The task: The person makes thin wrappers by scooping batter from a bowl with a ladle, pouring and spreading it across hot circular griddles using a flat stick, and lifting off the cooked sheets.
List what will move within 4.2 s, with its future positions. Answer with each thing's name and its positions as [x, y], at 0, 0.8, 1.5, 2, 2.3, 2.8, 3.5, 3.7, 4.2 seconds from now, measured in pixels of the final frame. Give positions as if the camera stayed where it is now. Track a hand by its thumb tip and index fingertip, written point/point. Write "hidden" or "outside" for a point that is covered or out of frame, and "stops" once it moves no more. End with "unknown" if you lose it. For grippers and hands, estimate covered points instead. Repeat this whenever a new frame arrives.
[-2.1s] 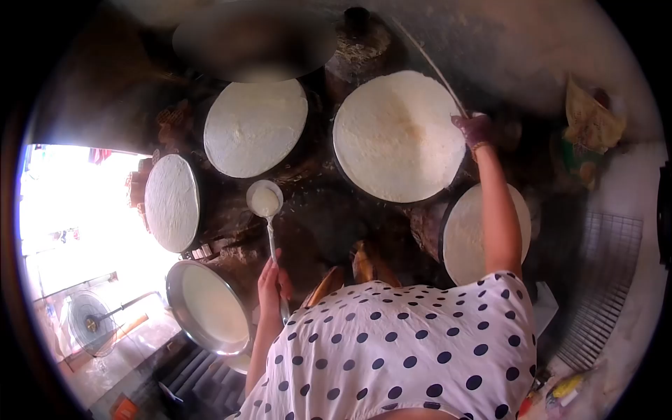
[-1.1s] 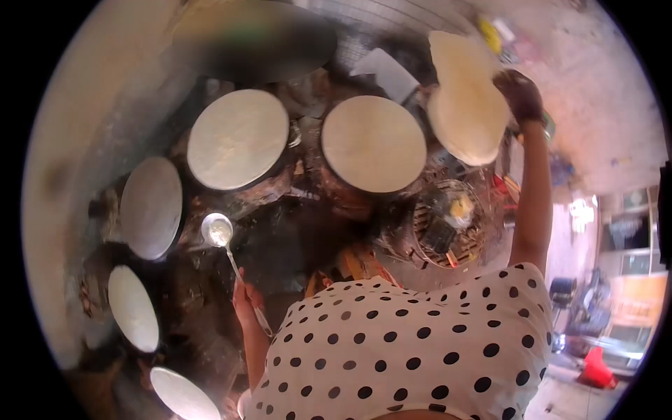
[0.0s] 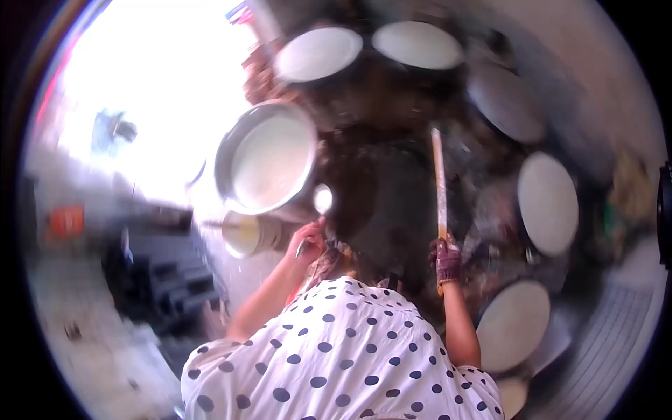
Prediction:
metal ladle: [321, 213] [266, 151] [169, 93] [261, 83] [396, 54] [538, 66] [514, 38] [491, 19] outside
flat wooden spreading stick: [441, 205] [288, 152] [221, 98] [312, 113] [425, 94] [563, 116] [534, 111] [524, 98] [525, 91]
left hand: [312, 224]/[323, 218] [263, 162]/[265, 164] [169, 117]/[177, 111] [250, 111]/[259, 107] [380, 69]/[387, 71] [530, 67]/[531, 72] [505, 44]/[506, 42] [484, 27]/[482, 24] outside
right hand: [440, 239]/[437, 237] [299, 157]/[298, 154] [245, 110]/[241, 103] [328, 138]/[329, 121] [432, 129]/[439, 113] [560, 145]/[567, 140] [528, 113]/[527, 118] [519, 97]/[516, 104] [525, 91]/[521, 96]

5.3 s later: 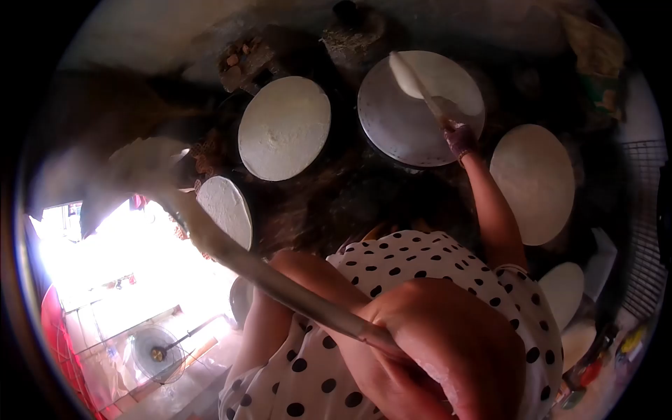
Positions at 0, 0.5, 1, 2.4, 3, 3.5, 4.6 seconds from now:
metal ladle: [205, 231] [219, 243] [207, 179] [335, 243] [303, 260] [291, 260] [345, 222]
flat wooden spreading stick: [429, 101] [426, 106] [433, 111] [445, 147] [429, 171] [423, 191] [476, 135]
left hand: [469, 389]/[486, 370] [462, 300]/[476, 313] [484, 317]/[495, 319] [338, 266]/[342, 261] [305, 284]/[310, 277] [292, 281]/[297, 275] [339, 246]/[345, 246]
right hand: [445, 124]/[448, 121] [448, 128]/[450, 123] [459, 131]/[458, 122] [478, 154]/[477, 144] [422, 182]/[415, 186] [420, 205]/[418, 213] [477, 149]/[470, 157]

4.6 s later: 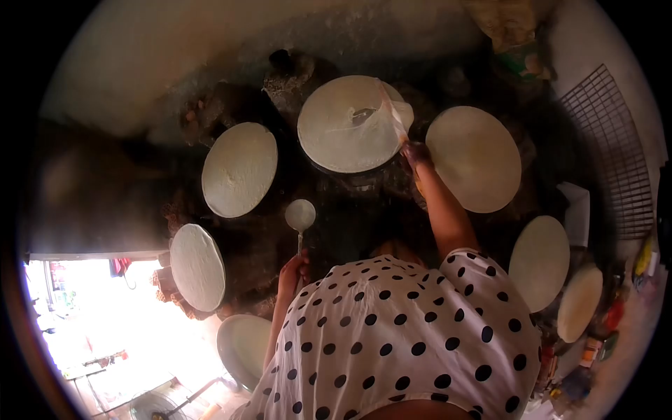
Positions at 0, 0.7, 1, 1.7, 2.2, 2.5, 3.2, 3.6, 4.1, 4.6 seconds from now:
metal ladle: [300, 233] [308, 226] [330, 196] [311, 152] [288, 222] [248, 265] [238, 310] [246, 331] [223, 339] [223, 361]
flat wooden spreading stick: [401, 131] [391, 148] [395, 144] [395, 149] [374, 184] [368, 171] [324, 239] [333, 267] [242, 256] [191, 239]
left hand: [300, 257]/[305, 256] [305, 258]/[311, 250] [321, 222]/[329, 220] [314, 179]/[321, 169] [280, 256]/[291, 245] [259, 305]/[263, 290] [247, 342]/[252, 332] [253, 360]/[258, 349] [237, 359]/[238, 348] [236, 373]/[237, 365]
right hand: [405, 143]/[402, 152] [401, 160]/[403, 158] [405, 151]/[404, 147] [398, 161]/[395, 159] [393, 209]/[397, 203] [374, 203]/[381, 192] [352, 256]/[360, 246] [354, 298]/[359, 286] [262, 268]/[277, 264] [205, 252]/[206, 241]

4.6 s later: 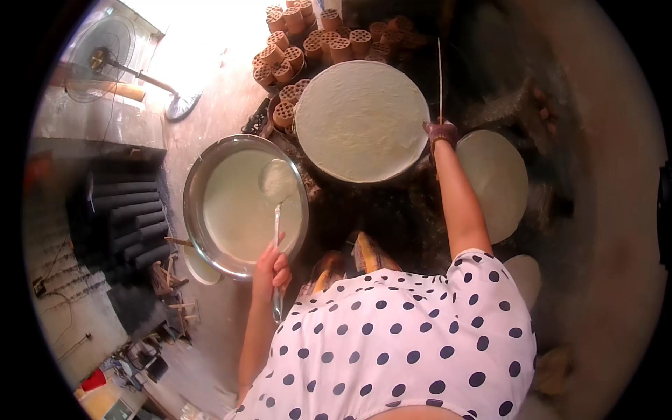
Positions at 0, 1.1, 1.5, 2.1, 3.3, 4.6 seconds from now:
metal ladle: [277, 208] [228, 203] [208, 258] [422, 165] [361, 314] [370, 64]
flat wooden spreading stick: [440, 100] [434, 138] [398, 159] [562, 152] [427, 333] [413, 128]
thin round wrapper: [362, 121] [359, 129] [328, 185] [583, 171] hidden hidden
left hand: [275, 249]/[282, 235] [231, 248]/[236, 231] [216, 291]/[216, 274] [405, 195]/[416, 186] [322, 330]/[334, 319] [357, 96]/[356, 83]
right hand: [425, 125]/[437, 123] [413, 150]/[418, 159] [391, 201]/[389, 206] [578, 199]/[578, 197] [410, 356]/[414, 348] [412, 160]/[418, 151]

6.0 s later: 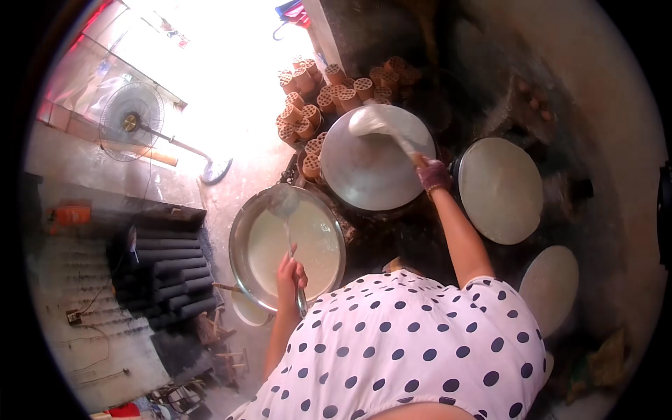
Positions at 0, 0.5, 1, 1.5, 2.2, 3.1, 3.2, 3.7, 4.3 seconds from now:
metal ladle: [287, 222] [288, 230] [289, 234] [286, 238] [303, 256] [269, 285] [264, 286] [267, 278] [296, 254]
flat wooden spreading stick: [405, 146] [401, 140] [373, 152] [379, 148] [393, 152] [376, 225] [361, 232] [390, 228] [403, 215]
left hand: [292, 259]/[295, 247] [295, 266]/[298, 253] [297, 268]/[299, 256] [295, 272]/[297, 259] [315, 287]/[315, 277] [273, 313]/[277, 302] [268, 314]/[273, 304] [271, 306]/[276, 294] [299, 287]/[303, 273]
right hand: [411, 162]/[414, 160] [411, 158]/[415, 150] [392, 169]/[392, 159] [404, 169]/[405, 159] [414, 161]/[407, 149] [374, 251]/[372, 253] [355, 247]/[352, 249] [387, 248]/[387, 254] [408, 227]/[406, 233]

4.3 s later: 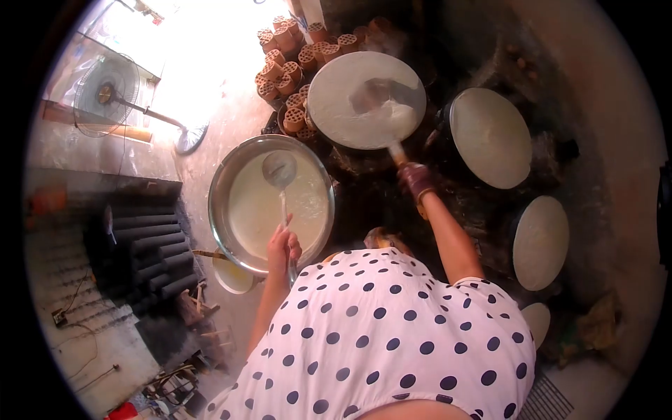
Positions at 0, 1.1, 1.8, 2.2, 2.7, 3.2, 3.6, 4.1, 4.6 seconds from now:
metal ladle: [282, 193] [303, 168] [300, 176] [301, 183] [318, 168] [336, 132] [325, 124] [372, 181] [307, 160]
flat wooden spreading stick: [397, 153] [426, 118] [405, 121] [403, 129] [402, 109] [370, 149] [370, 157] [420, 190] [381, 220]
left hand: [286, 231]/[290, 216] [308, 210]/[311, 196] [303, 220]/[307, 204] [307, 224]/[310, 209] [316, 202]/[321, 193] [344, 150]/[346, 150] [321, 158]/[327, 148] [357, 216]/[364, 207] [260, 180]/[285, 183]
right hand: [403, 167]/[401, 172] [426, 145]/[433, 144] [410, 136]/[409, 128] [414, 134]/[412, 130] [410, 124]/[409, 121] [376, 171]/[377, 164] [384, 170]/[387, 170] [442, 215]/[442, 215] [364, 255]/[366, 260]

